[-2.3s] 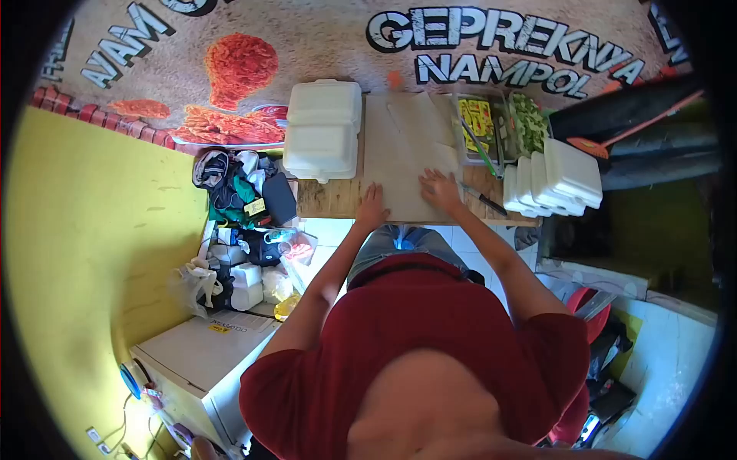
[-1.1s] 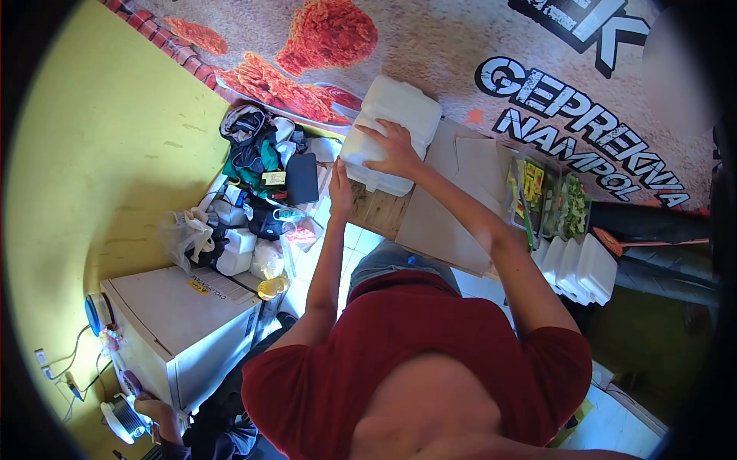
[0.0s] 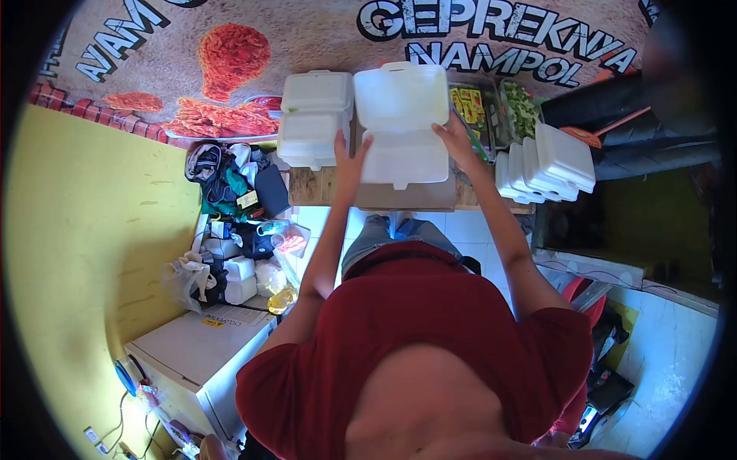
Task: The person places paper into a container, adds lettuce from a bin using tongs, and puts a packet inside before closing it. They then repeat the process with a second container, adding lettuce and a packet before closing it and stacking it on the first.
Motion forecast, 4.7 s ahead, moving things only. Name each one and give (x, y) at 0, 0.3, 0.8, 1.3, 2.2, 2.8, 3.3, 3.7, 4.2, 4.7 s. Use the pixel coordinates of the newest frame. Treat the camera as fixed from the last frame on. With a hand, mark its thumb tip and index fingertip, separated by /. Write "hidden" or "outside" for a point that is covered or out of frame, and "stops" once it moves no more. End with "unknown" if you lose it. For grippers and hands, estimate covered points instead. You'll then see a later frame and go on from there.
white foam clamshell container: (402, 127) (354, 145) (356, 165) (405, 162) (412, 149) (412, 149) (412, 149) (408, 146) (404, 147) (416, 126)
brown paper sheet: (415, 193) (415, 193) (424, 162) (448, 80) (411, 177) (411, 176) (412, 178) (415, 175) (404, 178) (418, 160)
left hand: (367, 137)/(351, 130) (328, 154)/(326, 152) (333, 174)/(334, 175) (380, 160)/(379, 163) (404, 178)/(397, 162) (411, 191)/(406, 171) (377, 179)/(372, 165) (389, 160)/(381, 143) (379, 154)/(368, 132) (387, 132)/(373, 106)
right hand: (433, 124)/(436, 110) (429, 124)/(429, 113) (421, 143)/(427, 135) (469, 83)/(469, 81) (418, 161)/(417, 154) (412, 194)/(407, 175) (388, 190)/(388, 169) (388, 192)/(391, 165) (457, 127)/(464, 113) (466, 143)/(490, 134)

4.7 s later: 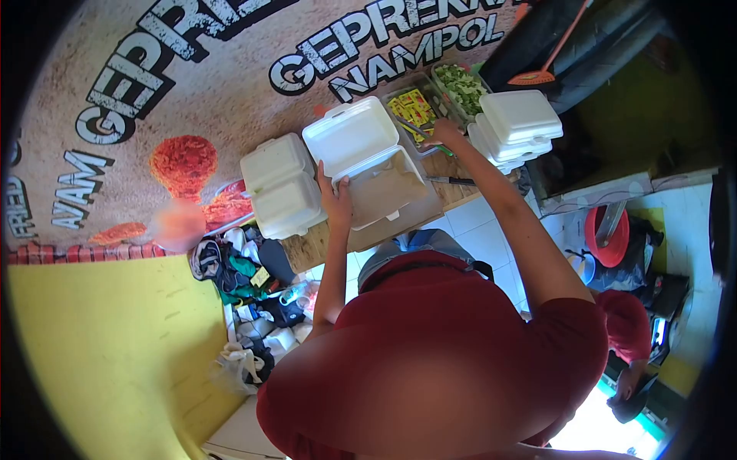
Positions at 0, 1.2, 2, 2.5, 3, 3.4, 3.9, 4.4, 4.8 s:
white foam clamshell container: (364, 164) (417, 110) (424, 103) (422, 106) (416, 108) (408, 112) (417, 111) stops
brown paper sheet: (383, 191) (428, 138) (435, 132) (435, 138) (430, 140) (425, 142) (431, 144) stops
metal tongs with green handles: (421, 133) (511, 64) (542, 67) (507, 85) (503, 81) (506, 83) (514, 56) (503, 53) (521, 56)
portion of chopped lettuce: hidden hidden (454, 96) (446, 121) (432, 128) (426, 131) (432, 132) (434, 132) (437, 127)
left hand: (345, 178)/(321, 161) (390, 126)/(367, 110) (400, 116)/(378, 100) (399, 117)/(381, 98) (392, 121)/(374, 102) (385, 126)/(365, 110) (393, 126)/(373, 109) (395, 127)/(376, 110) (398, 122)/(378, 106)
right hand: (425, 147)/(444, 126) (516, 76)/(502, 65) (529, 79)/(510, 62) (506, 88)/(480, 76) (506, 82)/(481, 71) (509, 84)/(485, 73) (523, 65)/(509, 47) (510, 67)/(498, 55) (526, 69)/(512, 57)

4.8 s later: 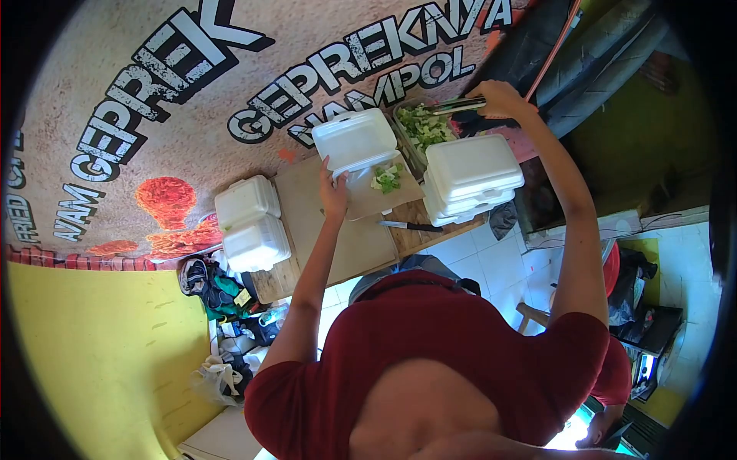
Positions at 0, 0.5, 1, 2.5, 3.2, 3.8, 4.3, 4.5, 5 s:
white foam clamshell container: (363, 162) (362, 163) (361, 163) (363, 156) (374, 154) (361, 154) (319, 190) (310, 208) (309, 215)
brown paper sheet: (381, 190) (383, 191) (381, 190) (382, 185) (390, 177) (381, 179) (344, 207) (335, 223) (336, 232)
metal tongs with green handles: (454, 107) (429, 142) (430, 118) (428, 136) (424, 136) (423, 137) (424, 141) (423, 143) (391, 145)
closed white foam box: (474, 167) (474, 167) (459, 136) (451, 130) (455, 130) (449, 134) (444, 138) (444, 140) (458, 139)
closed white foam box: (470, 189) (470, 189) (468, 164) (467, 166) (471, 174) (479, 182) stops
portion of chopped lettuce: (387, 177) (387, 178) (383, 175) (386, 172) (387, 166) (384, 166) (347, 184) (336, 204) (337, 215)
left hand: (346, 173)/(328, 157) (346, 173)/(329, 158) (346, 173)/(326, 159) (342, 168)/(326, 155) (351, 158)/(332, 157) (332, 171)/(330, 170) (299, 209)/(298, 206) (292, 229)/(289, 225) (302, 238)/(286, 240)
right hand: (485, 111)/(471, 97) (469, 143)/(447, 126) (470, 118)/(448, 98) (467, 147)/(453, 120) (462, 148)/(449, 119) (462, 148)/(450, 123) (462, 152)/(448, 123) (459, 154)/(445, 124) (422, 157)/(421, 139)

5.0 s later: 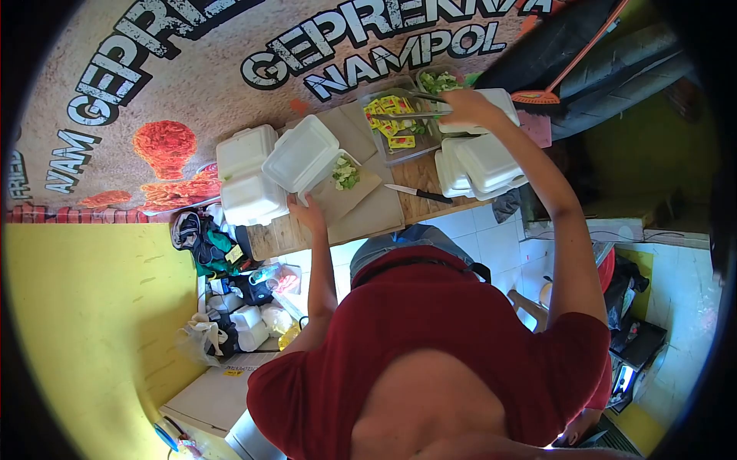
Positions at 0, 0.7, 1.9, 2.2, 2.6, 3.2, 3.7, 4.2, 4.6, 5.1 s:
metal tongs with green handles: (415, 106) (415, 141) stops
closed white foam box: (484, 112) (484, 112) (478, 105) (507, 117) (504, 145) (503, 148) (498, 143) (492, 140) (496, 142) (496, 147)
left hand: (306, 193)/(288, 195) (357, 148)/(347, 136) (476, 100)/(456, 81) (504, 107)/(487, 90) (504, 138)/(491, 122) (503, 139)/(492, 127) (483, 141)/(466, 133) (472, 134)/(469, 152) (481, 148)/(465, 137) (477, 143)/(457, 139)
right hand: (446, 122)/(447, 104) (413, 117)/(421, 109) (512, 170)/(524, 177) (509, 173)/(523, 179) (551, 190)/(539, 178) (565, 178)/(543, 161) (549, 157)/(539, 152) (541, 153)/(523, 149) (550, 157)/(540, 145) (549, 167)/(543, 156)

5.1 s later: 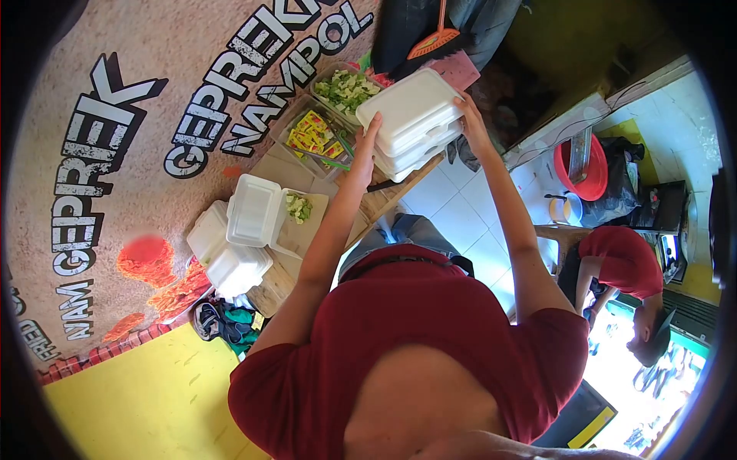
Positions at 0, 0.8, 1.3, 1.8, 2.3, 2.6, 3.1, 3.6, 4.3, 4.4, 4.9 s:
metal tongs with green handles: (327, 148) (327, 148) (316, 146) (318, 142) (310, 134) (309, 132) (309, 135) (313, 112) (340, 67) (341, 68) (360, 69)
left hand: (376, 120)/(368, 125) (297, 156)/(303, 146) (278, 206)/(281, 201) (306, 170)/(305, 165) (305, 157)/(313, 161) (299, 165)/(302, 163) (306, 168)/(305, 161) (307, 165)/(303, 158) (343, 135)/(327, 129) (341, 138)/(332, 132) (286, 135)/(285, 139)
right hand: (458, 99)/(451, 92) (423, 96)/(435, 71) (326, 172)/(334, 128) (331, 161)/(338, 131) (319, 164)/(327, 123) (323, 170)/(325, 120) (323, 171)/(311, 121) (330, 140)/(326, 91) (378, 68)/(342, 41) (382, 66)/(345, 41) (395, 65)/(363, 50)

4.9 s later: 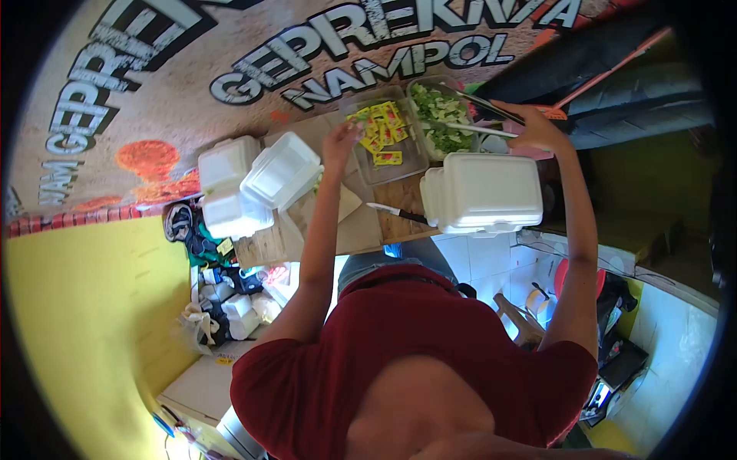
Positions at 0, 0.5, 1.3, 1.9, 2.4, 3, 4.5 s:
white foam clamshell container: (296, 185) (296, 185) (294, 183) (288, 188) (289, 187) (313, 140) (360, 118)
brown paper sheet: (317, 207) (317, 207) (318, 217) (313, 212) (312, 218) (340, 187) (380, 166)
metal tongs with green handles: (476, 116) (472, 125) (481, 129) (481, 129) (483, 127) (480, 120) (491, 117)
portion of chopped lettuce: (323, 191) (323, 191) (316, 191) (310, 187) (315, 192) (346, 156) (389, 141)
left hand: (360, 126)/(355, 125) (320, 193)/(317, 185) (304, 200)/(300, 200) (282, 217)/(274, 223) (280, 213)/(278, 211) (291, 168)/(294, 165) (334, 136)/(336, 138)
right hand: (511, 141)/(493, 102) (514, 144)/(498, 115) (509, 150)/(494, 112) (507, 149)/(490, 112) (512, 149)/(493, 112) (514, 140)/(500, 110) (526, 141)/(506, 113)

